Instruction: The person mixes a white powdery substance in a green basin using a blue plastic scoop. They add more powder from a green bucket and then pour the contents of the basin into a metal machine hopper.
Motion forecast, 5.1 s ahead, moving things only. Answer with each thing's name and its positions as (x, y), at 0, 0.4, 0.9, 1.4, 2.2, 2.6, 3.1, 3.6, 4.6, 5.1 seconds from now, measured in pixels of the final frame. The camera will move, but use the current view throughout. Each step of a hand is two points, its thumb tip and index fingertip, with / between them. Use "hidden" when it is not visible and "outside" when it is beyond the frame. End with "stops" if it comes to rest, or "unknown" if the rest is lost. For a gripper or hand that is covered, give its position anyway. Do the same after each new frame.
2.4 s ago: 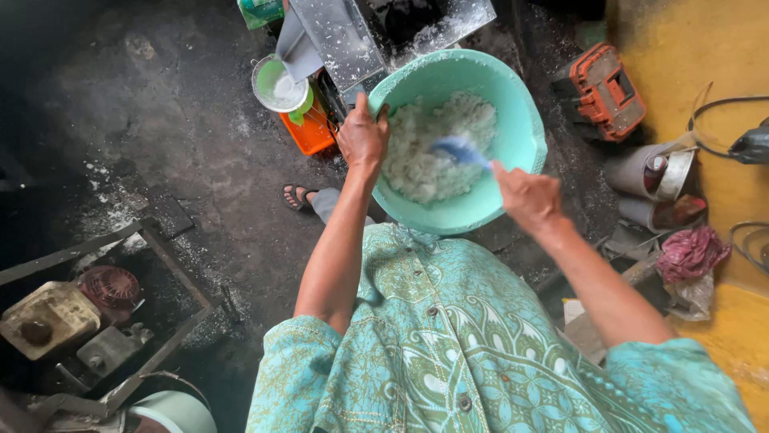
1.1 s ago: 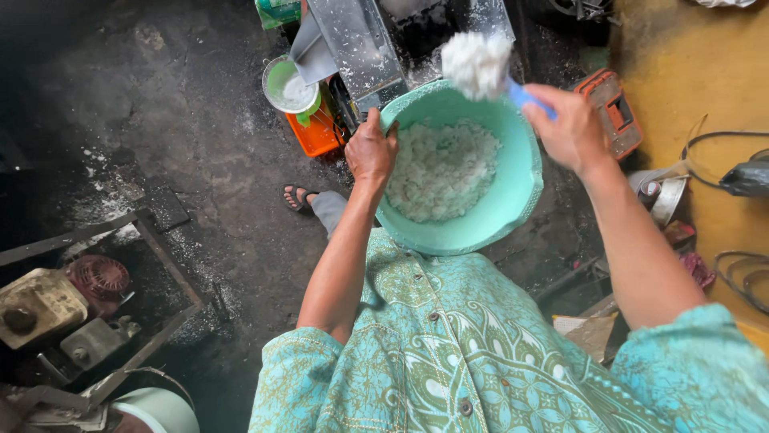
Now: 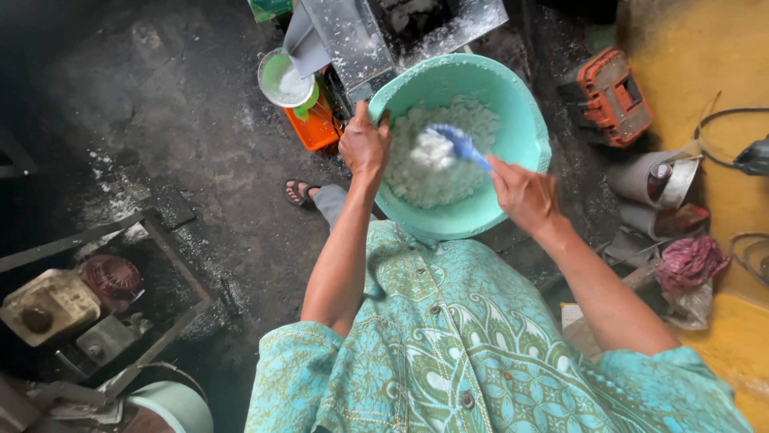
blue plastic scoop: (464, 146) (439, 131) (475, 142) (507, 161) (508, 167) (526, 88) outside (459, 108) (466, 142) (475, 158)
left hand: (388, 115)/(372, 117) (380, 122)/(373, 117) (384, 118)/(378, 111) (385, 119)/(378, 114) (384, 124)/(374, 120) (386, 124)/(376, 119) (381, 125)/(372, 123) (387, 126)/(377, 123) (384, 127)/(374, 125) (383, 132)/(372, 128)
right hand: (496, 172)/(488, 165) (475, 155)/(462, 146) (529, 164)/(504, 156) (532, 173)/(517, 165) (523, 171)/(515, 165) (539, 100)/(532, 85) (510, 5)/outside (485, 128)/(478, 118) (481, 169)/(475, 164) (489, 172)/(486, 162)

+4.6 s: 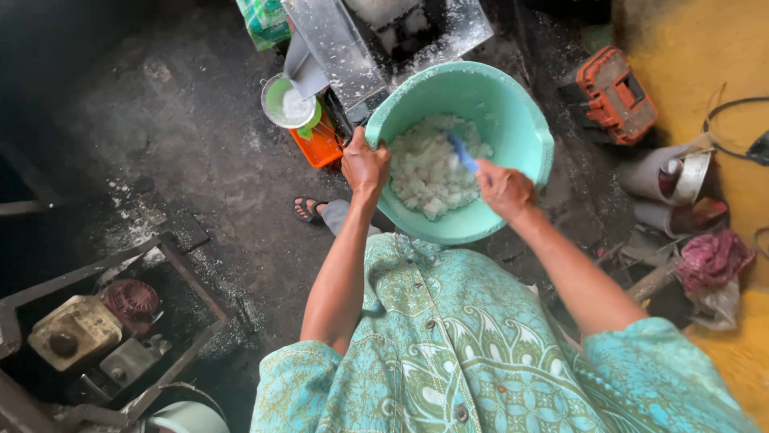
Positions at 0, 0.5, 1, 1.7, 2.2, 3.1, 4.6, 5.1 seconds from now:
blue plastic scoop: (463, 153) (471, 169) (496, 74) (510, 84) (470, 124) (464, 124) (465, 126) (479, 114)
right hand: (478, 178)/(472, 173) (485, 182)/(482, 172) (513, 93)/(508, 75) (536, 123)/(533, 123) (495, 153)/(499, 143) (490, 152)/(492, 145) (491, 154)/(492, 146) (500, 145)/(503, 136)

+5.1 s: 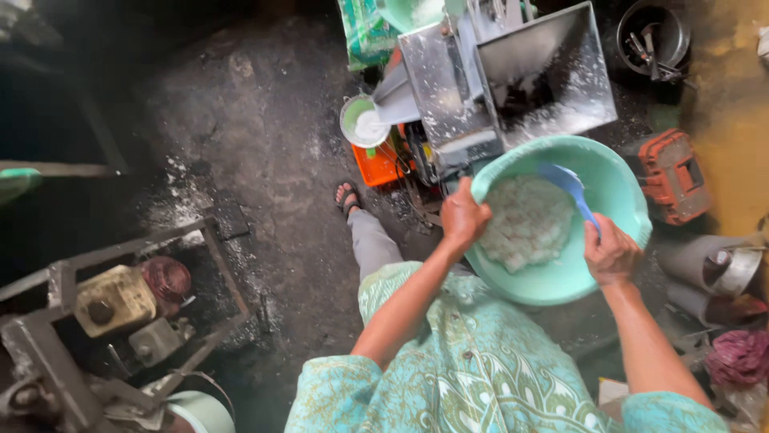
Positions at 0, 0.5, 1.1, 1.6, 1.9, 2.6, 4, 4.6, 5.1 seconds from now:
blue plastic scoop: (573, 189) (575, 194) (570, 191) (561, 201) (564, 198) (601, 186) (590, 241) (571, 87) (588, 195)
left hand: (478, 206)/(474, 193) (474, 211)/(469, 196) (475, 206)/(471, 192) (473, 205)/(472, 192) (470, 204)/(468, 192) (469, 206)/(468, 192) (472, 210)/(470, 196) (471, 214)/(465, 207) (470, 214)/(466, 200)
right hand: (590, 223)/(595, 215) (588, 225)/(597, 217) (586, 227)/(588, 222) (583, 232)/(587, 227) (585, 232)/(590, 226) (624, 222)/(622, 205) (613, 260)/(603, 251) (599, 122)/(597, 113) (626, 231)/(615, 215)

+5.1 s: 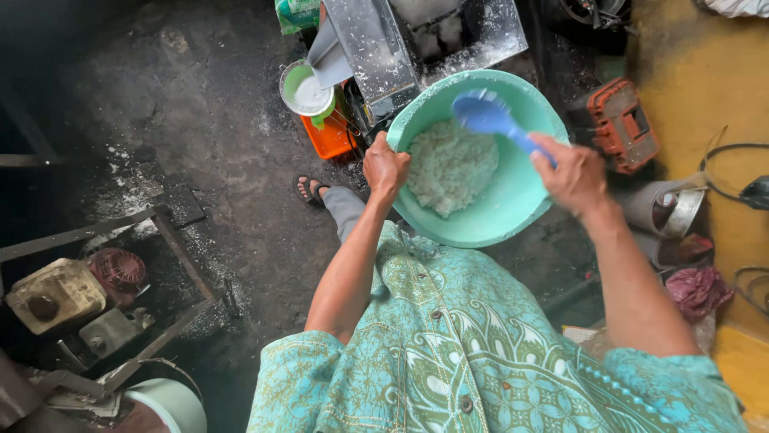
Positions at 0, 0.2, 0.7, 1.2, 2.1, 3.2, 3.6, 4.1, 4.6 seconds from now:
blue plastic scoop: (501, 124) (454, 202) (512, 128) (463, 182) (467, 179) (518, 26) (525, 136) (480, 167) (461, 168)
right hand: (537, 156)/(528, 143) (490, 221)/(481, 210) (533, 160)/(531, 145) (512, 189)/(492, 186) (484, 193)/(481, 188) (555, 65)/(545, 55) (556, 163)/(548, 158) (504, 195)/(500, 189) (486, 194)/(483, 188)

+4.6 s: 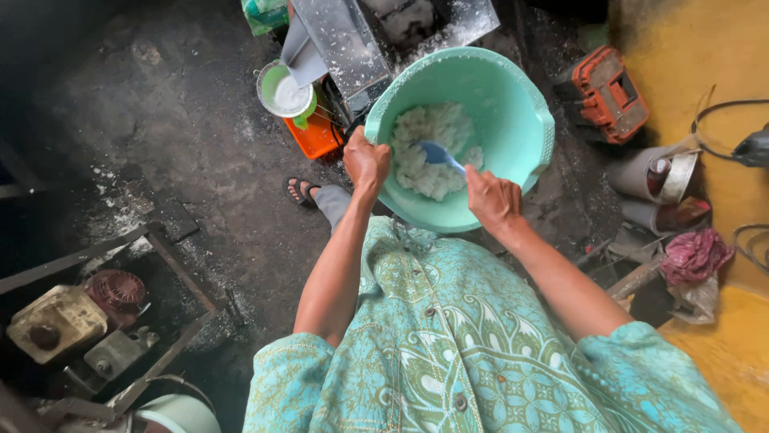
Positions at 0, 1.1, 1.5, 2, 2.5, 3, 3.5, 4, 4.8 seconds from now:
blue plastic scoop: (443, 156) (501, 115) (434, 164) (449, 175) (494, 57) (474, 7) (474, 114) (468, 113) (468, 105)
right hand: (471, 181)/(468, 174) (528, 142)/(529, 140) (457, 190)/(455, 185) (478, 191)/(470, 184) (517, 85)/(511, 79) (508, 50)/(504, 34) (502, 143)/(502, 136) (496, 141)/(499, 133) (499, 130)/(502, 120)

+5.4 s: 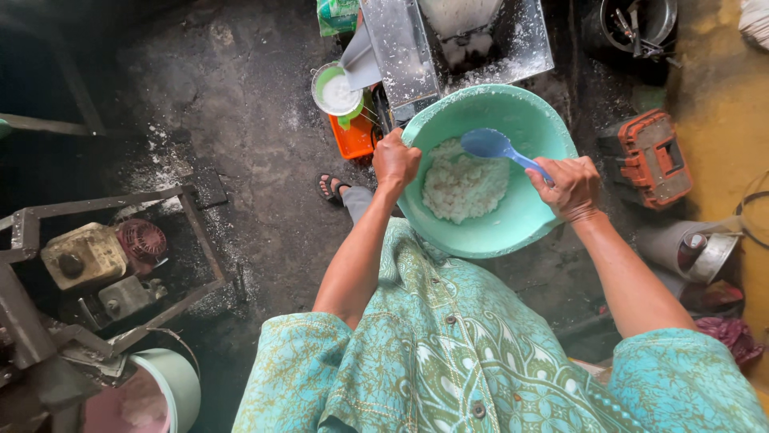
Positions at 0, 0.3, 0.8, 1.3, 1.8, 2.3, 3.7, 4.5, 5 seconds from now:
mint green plastic basin: (490, 171) (490, 171) (489, 170) (489, 170) (488, 170) (488, 168) (481, 170) (328, 227) (207, 237)
blue plastic scoop: (503, 149) (506, 146) (509, 144) (512, 143) (512, 141) (512, 140) (503, 132) (294, 203) (214, 228)
left hand: (407, 154)/(410, 145) (409, 153)/(413, 145) (408, 152)/(411, 146) (408, 151)/(411, 147) (408, 151)/(411, 146) (410, 150)/(411, 145) (399, 158)/(403, 152) (282, 262)/(273, 250) (169, 280)/(161, 269)
right hand: (528, 169)/(536, 164) (529, 167)/(538, 162) (529, 167)/(540, 160) (530, 166)/(541, 159) (531, 167)/(542, 158) (531, 166)/(542, 157) (528, 153)/(534, 145) (321, 227)/(322, 218) (242, 252)/(243, 240)

